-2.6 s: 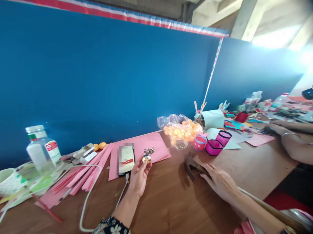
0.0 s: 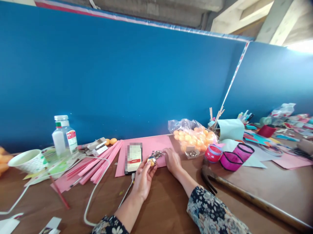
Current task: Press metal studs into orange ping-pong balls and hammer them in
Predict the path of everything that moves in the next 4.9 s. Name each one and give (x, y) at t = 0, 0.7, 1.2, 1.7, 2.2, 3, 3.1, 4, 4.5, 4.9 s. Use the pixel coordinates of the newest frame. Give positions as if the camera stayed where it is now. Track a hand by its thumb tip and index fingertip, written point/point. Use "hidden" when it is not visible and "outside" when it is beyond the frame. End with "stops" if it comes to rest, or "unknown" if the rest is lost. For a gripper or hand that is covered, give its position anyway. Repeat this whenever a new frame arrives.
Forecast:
right hand: (166, 153)/(162, 152) (161, 156)/(161, 155) (166, 157)/(166, 156) (165, 158)/(165, 157) (165, 157)/(164, 156) (158, 160)/(159, 161) (159, 160)/(159, 161) (158, 160)/(158, 163) stops

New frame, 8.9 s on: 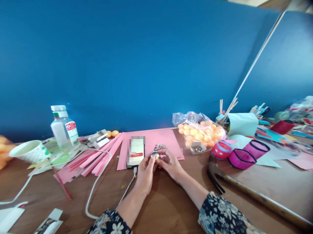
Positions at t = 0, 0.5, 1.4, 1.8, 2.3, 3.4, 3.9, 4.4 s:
right hand: (157, 161)/(158, 153) (158, 158)/(158, 151) (170, 150)/(167, 148) (169, 151)/(167, 151) stops

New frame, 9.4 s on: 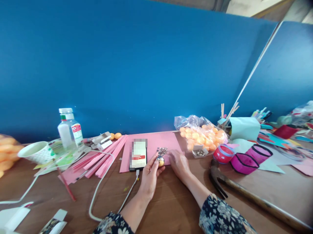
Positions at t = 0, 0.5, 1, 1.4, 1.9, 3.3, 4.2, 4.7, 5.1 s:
right hand: (171, 156)/(167, 155) (171, 156)/(167, 154) (171, 156)/(167, 154) (172, 156)/(167, 154) (172, 156)/(167, 155) (171, 156)/(167, 155) (171, 155)/(167, 154) (168, 161)/(168, 162) (167, 162)/(166, 164)

